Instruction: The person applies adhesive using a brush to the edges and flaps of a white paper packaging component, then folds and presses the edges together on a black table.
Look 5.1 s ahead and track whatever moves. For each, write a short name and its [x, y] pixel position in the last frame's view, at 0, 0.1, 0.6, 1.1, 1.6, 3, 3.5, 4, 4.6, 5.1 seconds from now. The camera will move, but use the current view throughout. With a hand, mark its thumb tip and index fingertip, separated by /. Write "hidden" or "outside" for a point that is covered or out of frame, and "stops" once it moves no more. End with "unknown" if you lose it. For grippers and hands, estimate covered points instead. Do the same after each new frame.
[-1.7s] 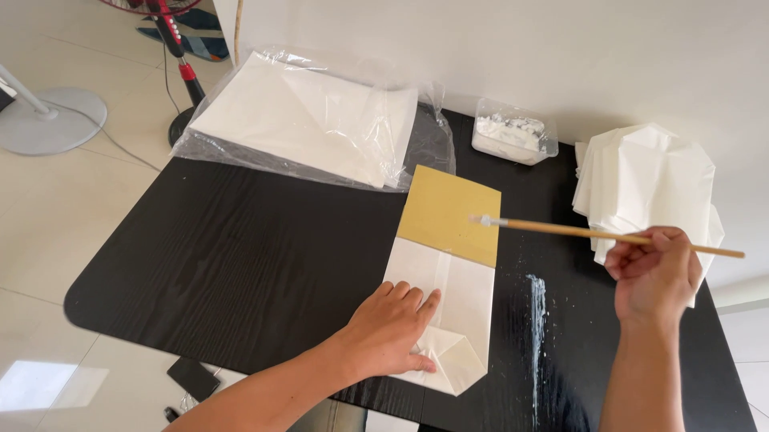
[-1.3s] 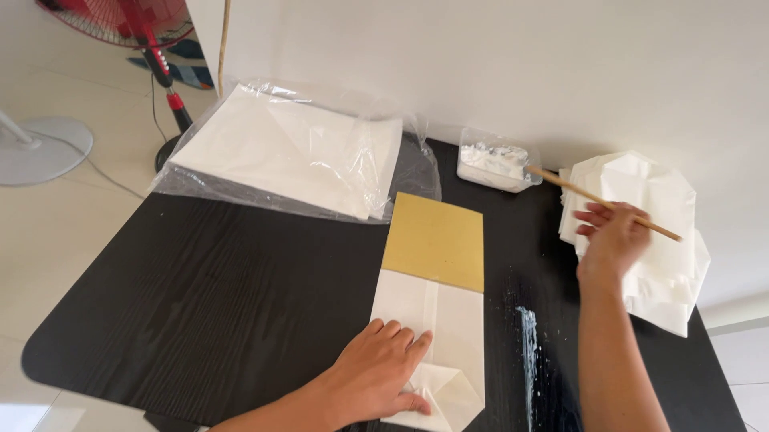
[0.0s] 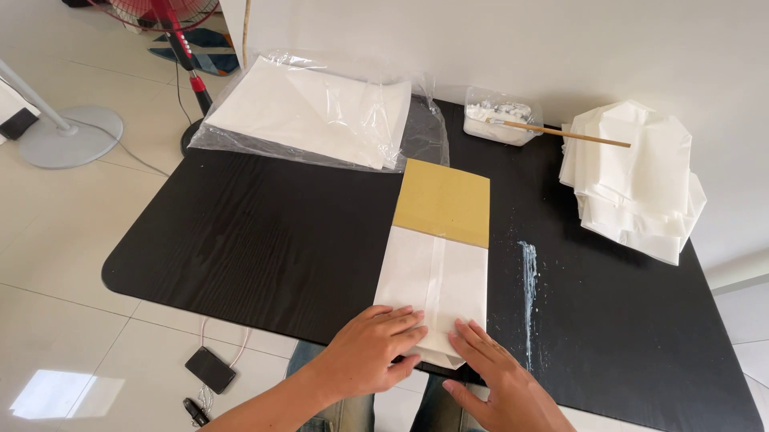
yellow folding cardboard template: [442, 218] [442, 218] [439, 220] [440, 220] [440, 220] [446, 219] [445, 218] [447, 220] [445, 236] [442, 271]
left hand: [419, 359]/[426, 329] [419, 370]/[424, 331] [417, 360]/[425, 323] [427, 343]/[429, 284] [424, 351]/[427, 283] [418, 368]/[418, 329] [453, 353]/[443, 305] [468, 344]/[450, 296] [472, 361]/[446, 299] [467, 353]/[430, 299]
right hand: [446, 385]/[448, 332] [444, 387]/[446, 334] [445, 370]/[449, 332] [443, 334]/[447, 310] [429, 349]/[441, 310] [426, 377]/[432, 332] [466, 289]/[464, 269] [463, 182]/[474, 176] [503, 226]/[504, 252] [448, 225]/[468, 210]

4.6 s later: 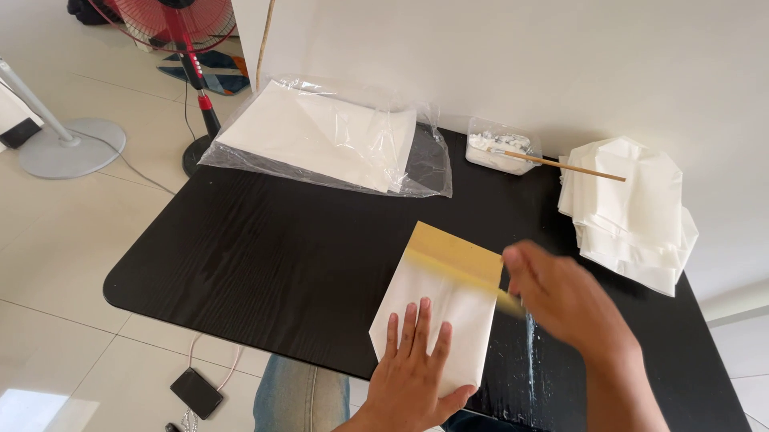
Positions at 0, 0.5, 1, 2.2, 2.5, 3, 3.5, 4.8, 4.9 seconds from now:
yellow folding cardboard template: [452, 260] [444, 295] [450, 321] [446, 330] [451, 327] [468, 262] [441, 285] [423, 250] [424, 247]
folded white paper bag: [435, 322] [435, 322] [421, 395] [425, 415] [433, 417] [391, 405] [349, 393] [642, 186] [636, 185]
left hand: [475, 388]/[451, 324] [470, 380]/[433, 323] [397, 410]/[383, 398] [434, 428]/outside outside/[445, 421] unknown
right hand: [509, 253]/[509, 278] [451, 250]/[470, 236] [479, 235]/[504, 270] [480, 220]/[500, 266] [481, 221]/[501, 259] [519, 169]/[514, 190] [405, 260]/[408, 233] [681, 179]/[701, 173] [666, 176]/[691, 171]

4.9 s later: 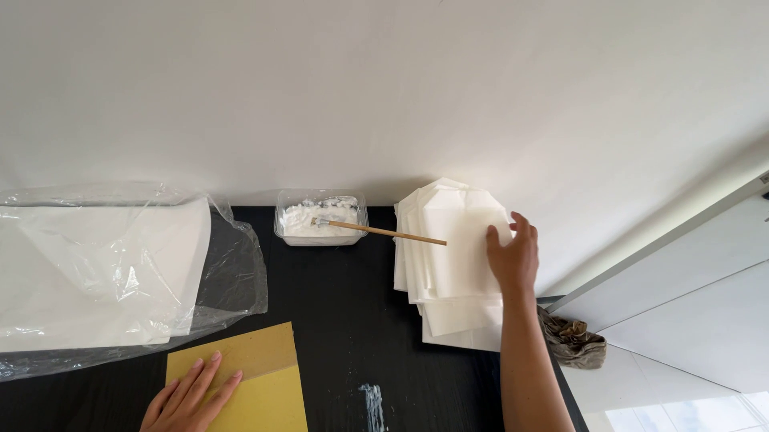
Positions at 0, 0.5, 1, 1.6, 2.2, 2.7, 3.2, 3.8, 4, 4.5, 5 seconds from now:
yellow folding cardboard template: [249, 392] [255, 396] [255, 396] [255, 396] outside outside outside outside outside outside outside
folded white paper bag: [466, 245] [467, 269] stops
left hand: outside/[240, 368] outside/[242, 368] outside/[244, 370] outside/[244, 368] outside/[236, 380] outside/[192, 410] outside outside/[129, 429] outside/[158, 397] outside/[191, 394] [183, 394]/[125, 348]
right hand: [492, 228]/[514, 214] [443, 233]/[475, 211] [438, 231]/[466, 207] [433, 228]/[451, 203] [521, 273]/[558, 246] outside/[389, 383] outside outside/[308, 391] outside/[285, 382] outside/[279, 425] [176, 288]/[210, 280]

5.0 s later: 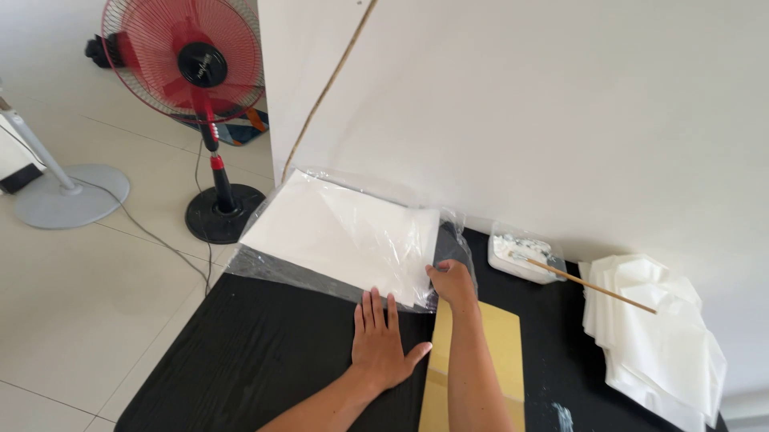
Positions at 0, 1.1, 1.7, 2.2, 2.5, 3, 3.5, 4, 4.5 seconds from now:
yellow folding cardboard template: [500, 378] [500, 378] [500, 378] [500, 378] [500, 378] [500, 378] [500, 378] [488, 431] [516, 431]
white paper sheet: [348, 234] [400, 241] [527, 260] [547, 261] [526, 308] [513, 429] outside outside outside
left hand: [430, 342]/[389, 294] [426, 341]/[390, 297] [426, 340]/[390, 296] [469, 373]/[448, 313] [463, 399]/[461, 357] outside outside outside outside
right hand: [428, 265]/[440, 267] [456, 250]/[455, 253] [604, 260]/[608, 263] [639, 337]/[654, 350] [574, 411]/[585, 415] outside outside outside outside

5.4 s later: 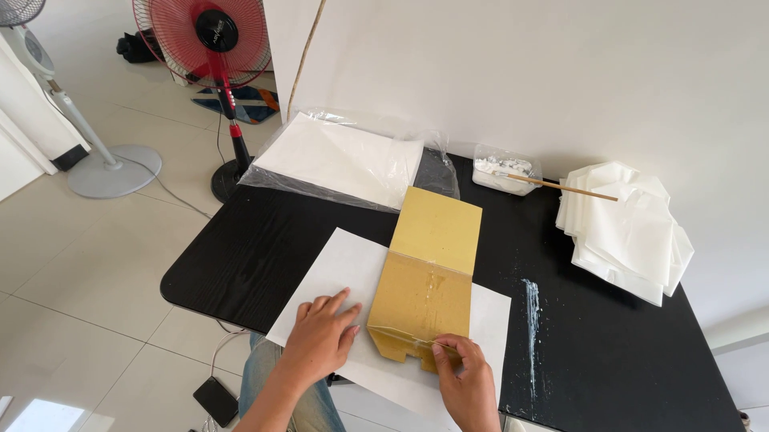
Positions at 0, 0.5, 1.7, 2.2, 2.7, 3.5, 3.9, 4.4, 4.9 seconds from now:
white paper sheet: [390, 322] [404, 333] [401, 332] [405, 330] stops
left hand: [356, 327]/[359, 307] [358, 327]/[362, 304] [363, 332]/[362, 306] [285, 337]/[287, 348] [333, 282]/[303, 300] [335, 255]/[323, 269] [337, 252]/[324, 268] [338, 249]/[327, 266] [341, 245]/[329, 262]
right hand: [437, 347]/[434, 345] [441, 348]/[438, 348] [432, 351]/[435, 348] [423, 357]/[434, 355] [422, 358]/[433, 354] [433, 344]/[425, 337] [432, 344]/[423, 339] [434, 344]/[427, 342] [429, 348]/[428, 350]

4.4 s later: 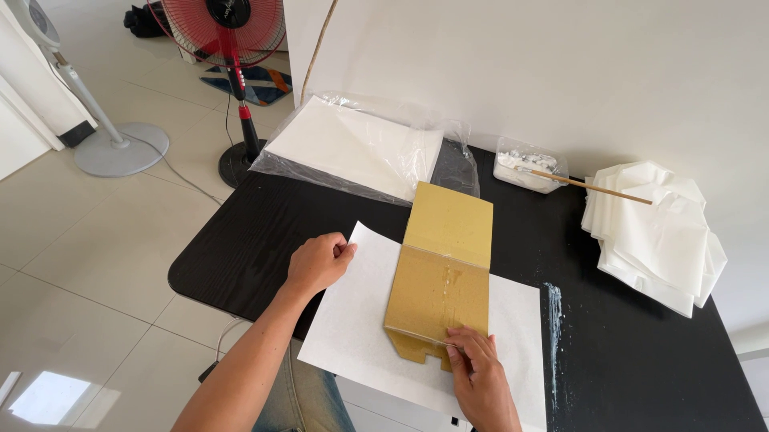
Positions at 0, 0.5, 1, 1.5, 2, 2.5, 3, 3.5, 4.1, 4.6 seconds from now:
yellow folding cardboard template: [443, 266] [443, 269] [459, 267] stops
white paper sheet: [424, 330] [427, 333] [437, 347] [430, 343] [431, 341] [433, 339] [435, 343] [436, 342] [435, 347] [437, 338]
left hand: [353, 245]/[341, 262] [358, 241]/[344, 258] [406, 237]/[391, 252] [438, 270]/[444, 253] [441, 287]/[442, 292] [435, 291]/[438, 289] [449, 304]/[437, 261] [440, 331]/[439, 271] [426, 346]/[441, 279] [422, 342]/[440, 277]
right hand: [452, 350]/[444, 346] [447, 354]/[445, 355] [439, 359]/[451, 370] [440, 364]/[454, 371] [448, 365]/[455, 370] [451, 358]/[462, 369] [450, 359]/[461, 371] [452, 365]/[448, 353] [444, 372]/[446, 360] [487, 347]/[499, 320]

